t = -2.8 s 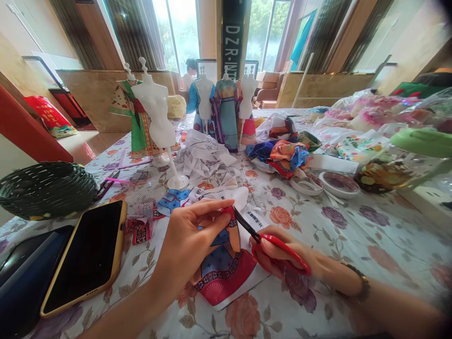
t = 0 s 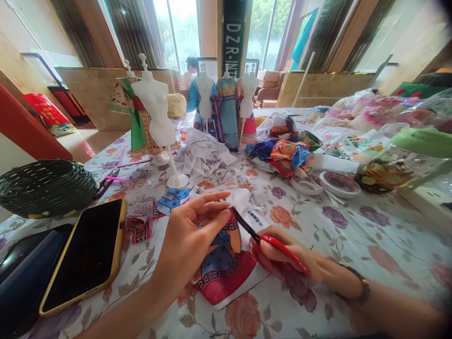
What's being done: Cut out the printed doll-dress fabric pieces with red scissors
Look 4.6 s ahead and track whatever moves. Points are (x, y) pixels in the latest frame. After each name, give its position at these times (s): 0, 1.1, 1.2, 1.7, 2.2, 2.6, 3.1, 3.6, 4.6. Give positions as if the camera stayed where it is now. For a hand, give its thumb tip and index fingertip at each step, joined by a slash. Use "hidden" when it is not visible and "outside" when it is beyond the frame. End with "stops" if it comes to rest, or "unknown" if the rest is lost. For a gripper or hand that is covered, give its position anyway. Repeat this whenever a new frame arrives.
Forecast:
red-handled scissors: (268, 245) (270, 242) (270, 245) (268, 245) (268, 246) (270, 245) (269, 245) (268, 245) (270, 223)
left hand: (235, 206)/(229, 195) (234, 202)/(226, 194) (233, 202)/(226, 195) (235, 205)/(227, 198) (233, 203)/(225, 196) (235, 204)/(226, 197) (237, 204)/(229, 198) (237, 204)/(227, 197) (251, 229)/(254, 233)
right hand: (258, 235)/(288, 268) (252, 241)/(281, 272) (253, 243)/(282, 274) (257, 243)/(287, 277) (253, 240)/(285, 274) (255, 240)/(284, 273) (255, 239)/(285, 276) (255, 236)/(282, 271) (248, 242)/(247, 218)

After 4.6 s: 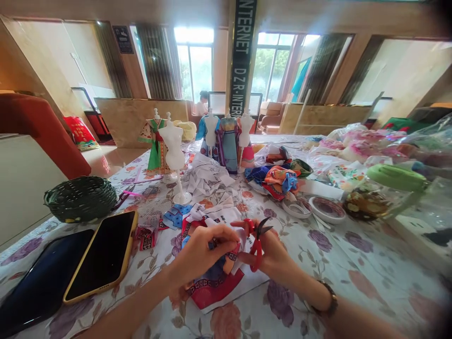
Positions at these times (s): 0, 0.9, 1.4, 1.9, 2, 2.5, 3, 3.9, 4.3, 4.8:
red-handled scissors: (256, 240) (304, 209) (312, 208) (321, 207) (307, 204) (276, 213) (269, 225) (258, 233) (285, 222) (278, 225)
printed blue, orange and red doll-dress fabric sheet: (215, 264) (234, 221) (245, 215) (253, 200) (250, 198) (257, 211) (254, 215) (247, 215) (248, 219) (246, 220)
left hand: (238, 243)/(241, 247) (219, 235)/(220, 234) (220, 216)/(216, 209) (225, 171)/(224, 171) (224, 172)/(222, 171) (247, 223)/(240, 222) (249, 224)/(244, 220) (240, 219)/(231, 213) (238, 218)/(231, 211) (239, 218)/(234, 210)
right hand: (237, 255)/(238, 234) (291, 197)/(293, 209) unknown

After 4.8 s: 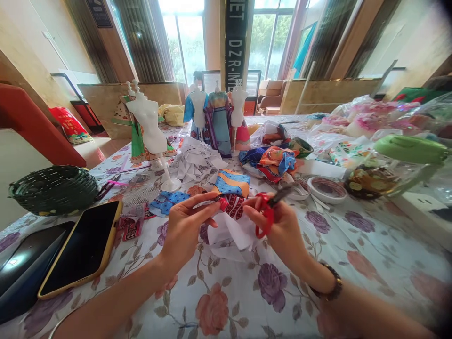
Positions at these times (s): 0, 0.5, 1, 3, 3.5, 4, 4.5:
red-handled scissors: (267, 208) (249, 218) (274, 209) (231, 263) (234, 261) stops
left hand: (223, 202)/(218, 195) (224, 206)/(218, 201) (223, 205)/(217, 200) (225, 210)/(217, 201) stops
right hand: (244, 207)/(252, 213) (238, 222)/(245, 222) (250, 209)/(253, 227) (228, 243)/(222, 281) (227, 241)/(224, 278) (229, 243)/(225, 279) (232, 244)/(230, 281)

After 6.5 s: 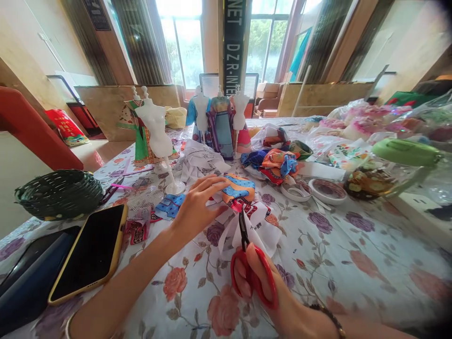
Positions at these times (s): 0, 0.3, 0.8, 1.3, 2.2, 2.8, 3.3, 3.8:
red-handled scissors: (249, 259) (254, 246) (270, 219) (263, 240) (263, 246) (261, 249) (265, 253) (264, 253)
printed blue, orange and red doll-dress fabric sheet: (241, 207) (239, 199) (229, 192) (220, 222) (225, 225) (221, 226) stops
left hand: (229, 202)/(235, 186) (219, 179)/(228, 178) (214, 182)/(223, 184) (211, 209)/(208, 225) (227, 231)/(222, 211) (222, 219)/(228, 217) (218, 218)/(229, 215) (219, 216)/(229, 210)
right hand: (251, 240)/(244, 277) (256, 230)/(246, 267) (263, 201)/(269, 236) (252, 231)/(274, 260) (249, 244)/(273, 269) (247, 251)/(274, 269) (253, 256)/(270, 273) (252, 254)/(275, 269)

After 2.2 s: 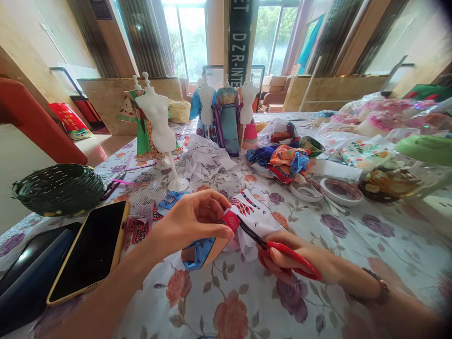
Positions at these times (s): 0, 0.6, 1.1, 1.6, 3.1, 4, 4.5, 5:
red-handled scissors: (277, 252) (274, 256) (277, 259) (276, 259) (274, 266) (277, 264) stops
left hand: (236, 234)/(230, 212) (230, 220)/(237, 219) (226, 219)/(238, 217) (226, 216)/(239, 211) (231, 222)/(239, 213) (233, 224)/(242, 214) stops
right hand: (262, 251)/(286, 277) (260, 259)/(288, 278) (264, 262)/(282, 281) (264, 260)/(288, 277) (266, 264)/(289, 288) (263, 275)/(290, 286) (263, 273)/(292, 288) (266, 272)/(285, 285)

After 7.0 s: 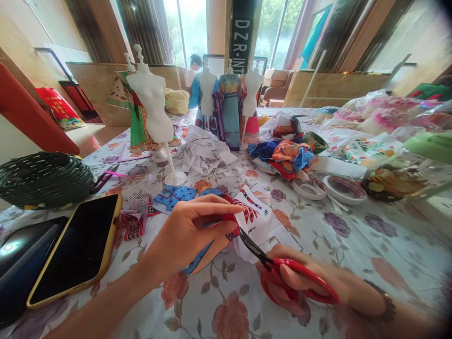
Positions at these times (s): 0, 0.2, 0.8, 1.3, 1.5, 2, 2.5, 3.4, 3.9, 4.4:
left hand: (235, 223)/(246, 211) (239, 228)/(248, 214) (243, 232)/(250, 217) (242, 232)/(248, 217) (243, 233)/(249, 216) (242, 233)/(247, 215) (239, 230)/(247, 214) (237, 224)/(249, 212) (238, 228)/(250, 217) (236, 226)/(245, 224)
right hand: (274, 267)/(299, 308) (276, 264)/(299, 305) (274, 262)/(299, 299) (275, 260)/(294, 289) (276, 263)/(295, 289) (272, 266)/(292, 285) (272, 266)/(292, 294) (272, 261)/(300, 303) (273, 258)/(298, 299) (276, 260)/(292, 288)

